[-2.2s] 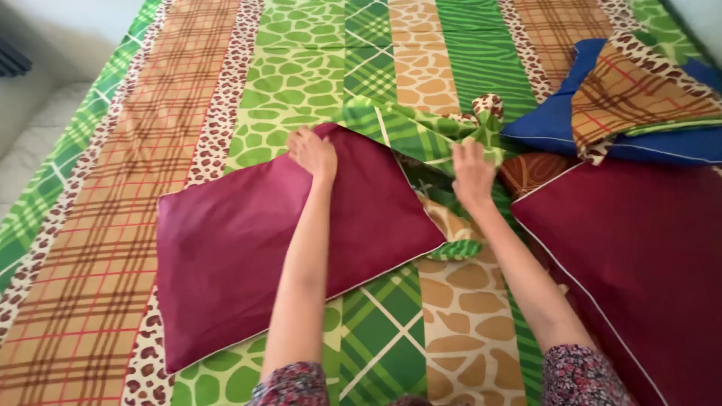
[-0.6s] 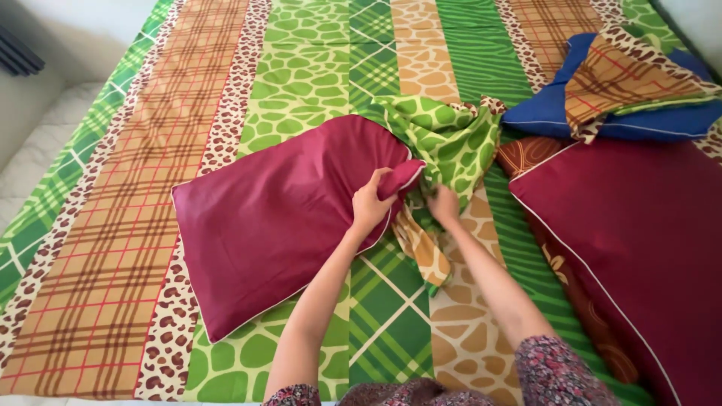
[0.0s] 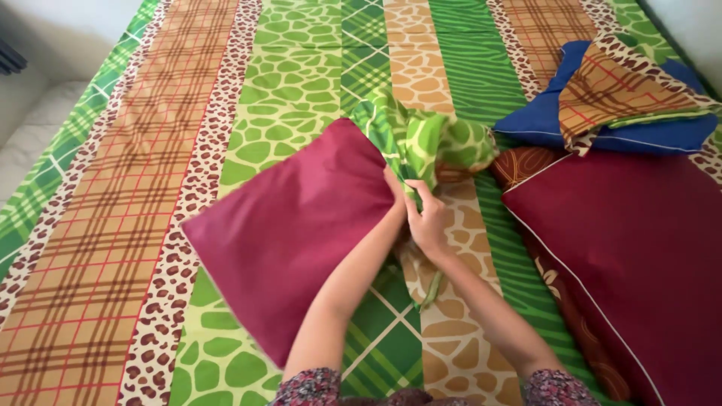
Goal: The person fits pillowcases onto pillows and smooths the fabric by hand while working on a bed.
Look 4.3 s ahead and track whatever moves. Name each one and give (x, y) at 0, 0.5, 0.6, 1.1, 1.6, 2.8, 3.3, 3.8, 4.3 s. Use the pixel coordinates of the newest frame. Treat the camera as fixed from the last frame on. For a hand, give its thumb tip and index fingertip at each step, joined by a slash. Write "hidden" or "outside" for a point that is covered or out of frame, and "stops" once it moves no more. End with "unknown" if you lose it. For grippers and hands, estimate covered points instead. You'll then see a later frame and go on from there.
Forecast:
maroon pillow: (305, 231) (318, 237) (323, 236) (325, 239) (404, 237) (415, 257) (405, 252) (405, 260) (411, 281)
green patterned pillowcase: (423, 141) (438, 158) (442, 159) (438, 169) (418, 146) (422, 145) (428, 147) (428, 144) (425, 162)
left hand: (410, 159)/(411, 160) (356, 227)/(346, 193) (328, 225)/(294, 192) (249, 241)/(214, 248) (365, 243)/(366, 209) (325, 260)/(328, 259) (331, 186)/(321, 180) (346, 191)/(348, 187) (334, 221)/(329, 208)
right hand: (408, 191)/(410, 180) (410, 249)/(414, 240) (407, 246)/(413, 236) (395, 245)/(400, 238) (454, 192)/(469, 181) (359, 216)/(371, 208) (342, 200)/(355, 164) (376, 169)/(380, 168) (393, 216)/(392, 208)

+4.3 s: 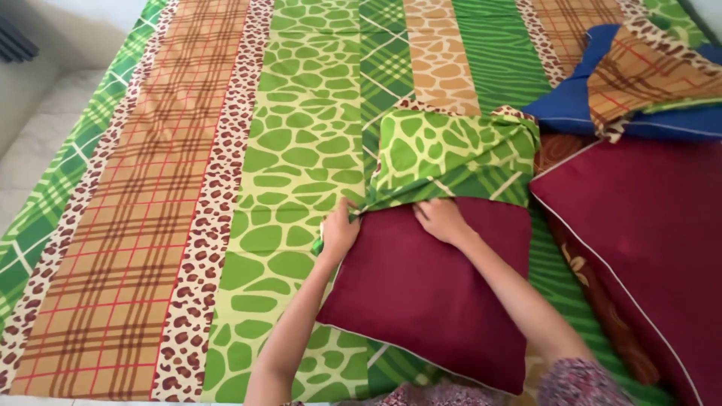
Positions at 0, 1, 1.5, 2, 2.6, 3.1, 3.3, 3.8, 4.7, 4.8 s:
maroon pillow: (434, 276) (397, 175) (364, 188) (353, 130) (338, 109) (376, 189) (374, 190) (368, 163) (375, 177) (380, 182)
green patterned pillowcase: (453, 158) (385, 75) (322, 109) (307, 88) (312, 83) (340, 110) (340, 109) (337, 104) (333, 120) (326, 124)
left hand: (358, 216)/(353, 203) (302, 144)/(310, 133) (336, 216)/(303, 184) (324, 137)/(323, 104) (308, 107)/(303, 79) (390, 241)/(404, 189) (363, 223)/(362, 189) (333, 149)/(333, 131) (351, 164)/(348, 145) (358, 173)/(354, 154)
right hand: (416, 211)/(416, 204) (498, 87)/(479, 84) (427, 186)/(425, 192) (384, 190)/(380, 173) (429, 200)/(421, 190) (425, 239)/(434, 206) (420, 239)/(419, 215) (396, 233)/(385, 217) (322, 264)/(317, 246) (333, 270)/(328, 253)

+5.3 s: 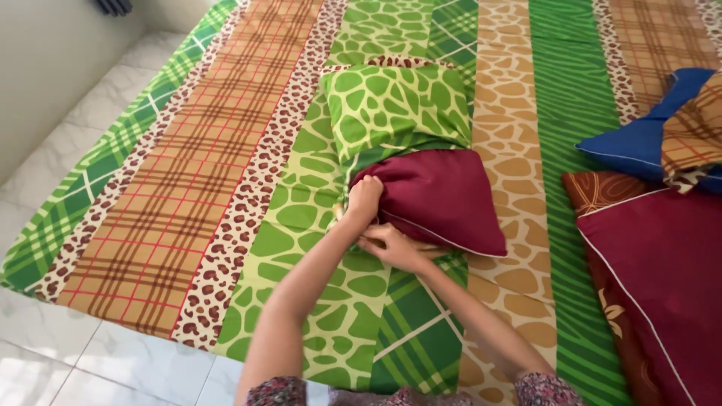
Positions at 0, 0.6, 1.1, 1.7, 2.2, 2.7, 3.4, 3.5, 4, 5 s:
maroon pillow: (429, 194) (438, 184) (428, 146) (432, 167) (427, 205) (414, 284) (419, 308) (417, 301) (432, 198) (430, 70)
green patterned pillowcase: (397, 115) (400, 112) (398, 96) (400, 115) (401, 129) (397, 198) (402, 223) (401, 212) (421, 142) (430, 126)
left hand: (371, 198)/(373, 186) (469, 238)/(498, 197) (394, 154)/(416, 117) (463, 203)/(473, 188) (377, 221)/(367, 203) (356, 236)/(355, 206) (345, 259)/(343, 261) (335, 235)/(331, 233) (343, 133)/(333, 125) (330, 77)/(357, 78)
right hand: (359, 246)/(357, 239) (404, 256)/(404, 239) (451, 237)/(461, 222) (472, 214)/(467, 200) (466, 247)/(452, 213) (460, 239)/(461, 208) (470, 257)/(471, 257) (481, 232)/(477, 233) (503, 145)/(524, 142) (527, 124)/(525, 101)

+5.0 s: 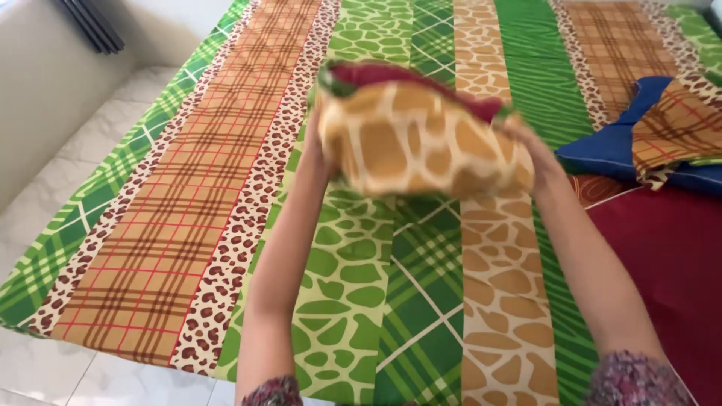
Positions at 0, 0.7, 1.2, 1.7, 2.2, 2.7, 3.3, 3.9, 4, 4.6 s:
maroon pillow: (412, 79) (419, 142) (419, 161) stops
green patterned pillowcase: (417, 135) (411, 125) (415, 162) (413, 157) (420, 158) (406, 106) stops
blue pillow: (620, 142) (620, 142) (620, 142) (620, 142) (620, 142) (620, 142) (620, 142) (680, 124) (668, 118) (461, 168)
brown plaid pillowcase: (679, 130) (679, 130) (679, 130) (679, 130) (679, 130) (704, 98) (522, 103) (531, 60) stops
left hand: (321, 96)/(346, 95) (362, 185)/(359, 182) (329, 238)/(321, 239) (344, 193)/(351, 184) (396, 192)/(386, 193) (438, 176)/(432, 170) (435, 172)/(430, 169) (436, 174)/(430, 170) (435, 174)/(429, 171) (396, 179)/(401, 180)
right hand: (507, 128)/(504, 108) (460, 195)/(473, 188) (503, 217)/(505, 193) (454, 201)/(459, 205) (539, 177)/(552, 162) (642, 178)/(638, 145) (489, 153)/(481, 150) (690, 158)/(697, 151) (662, 136)/(673, 127) (396, 200)/(392, 201)

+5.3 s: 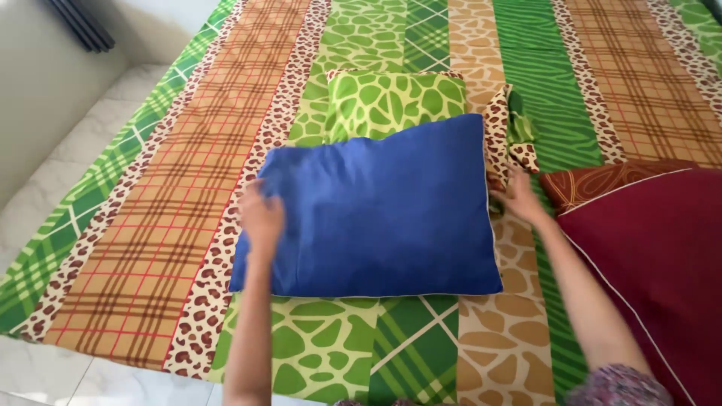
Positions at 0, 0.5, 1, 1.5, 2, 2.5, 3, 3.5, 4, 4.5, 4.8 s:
green patterned pillowcase: (395, 107) (395, 107) (395, 107) (395, 107) (403, 132) (400, 116) (406, 94) (409, 101) (412, 78) (403, 83) (397, 86)
blue pillow: (378, 214) (370, 220) (366, 224) (302, 244) (319, 265) (333, 271) (315, 234) (321, 224) (338, 224) (355, 236) (367, 240)
brown plaid pillowcase: (508, 141) (589, 149) (572, 153) stops
left hand: (274, 196)/(258, 179) (393, 210)/(381, 181) (378, 179)/(356, 151) (282, 158)/(262, 138) (363, 184)/(340, 160) (409, 193)/(397, 181) (337, 141)/(318, 129) (417, 200)/(431, 167) (441, 149)/(443, 135) (447, 153)/(443, 134) (364, 139)/(359, 132)
right hand: (494, 193)/(503, 163) (611, 182)/(622, 163) (468, 207)/(471, 199) (418, 180)/(417, 172) (437, 179)/(438, 170) (444, 138)/(441, 131) (425, 161)/(423, 148) (473, 159)/(476, 159) (471, 142)/(471, 130) (449, 175)/(455, 159) (452, 160)/(459, 155)

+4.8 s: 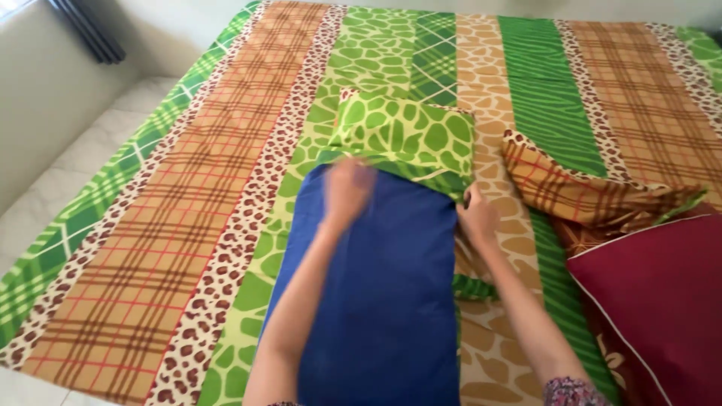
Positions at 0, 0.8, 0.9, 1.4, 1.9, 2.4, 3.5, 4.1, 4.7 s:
green patterned pillowcase: (400, 141) (398, 156) (393, 157) (389, 152) (399, 152) (411, 165) (424, 156) (421, 168) (412, 192)
blue pillow: (367, 288) (387, 304) (391, 302) (383, 287) (378, 297) (370, 309) (399, 289) (403, 305) (404, 317)
left hand: (367, 180)/(361, 172) (381, 199)/(370, 183) (379, 191)/(369, 176) (358, 186)/(349, 173) (475, 233)/(443, 193) (467, 209)/(452, 186) (465, 180)/(467, 166) (394, 217)/(392, 212) (357, 234)/(353, 224)
right hand: (458, 202)/(466, 197) (356, 229)/(347, 224) (372, 221)/(360, 216) (534, 233)/(532, 228) (491, 201)/(486, 190) (482, 228)/(478, 216) (472, 232)/(475, 226) (450, 216)/(458, 207) (360, 203)/(348, 191)

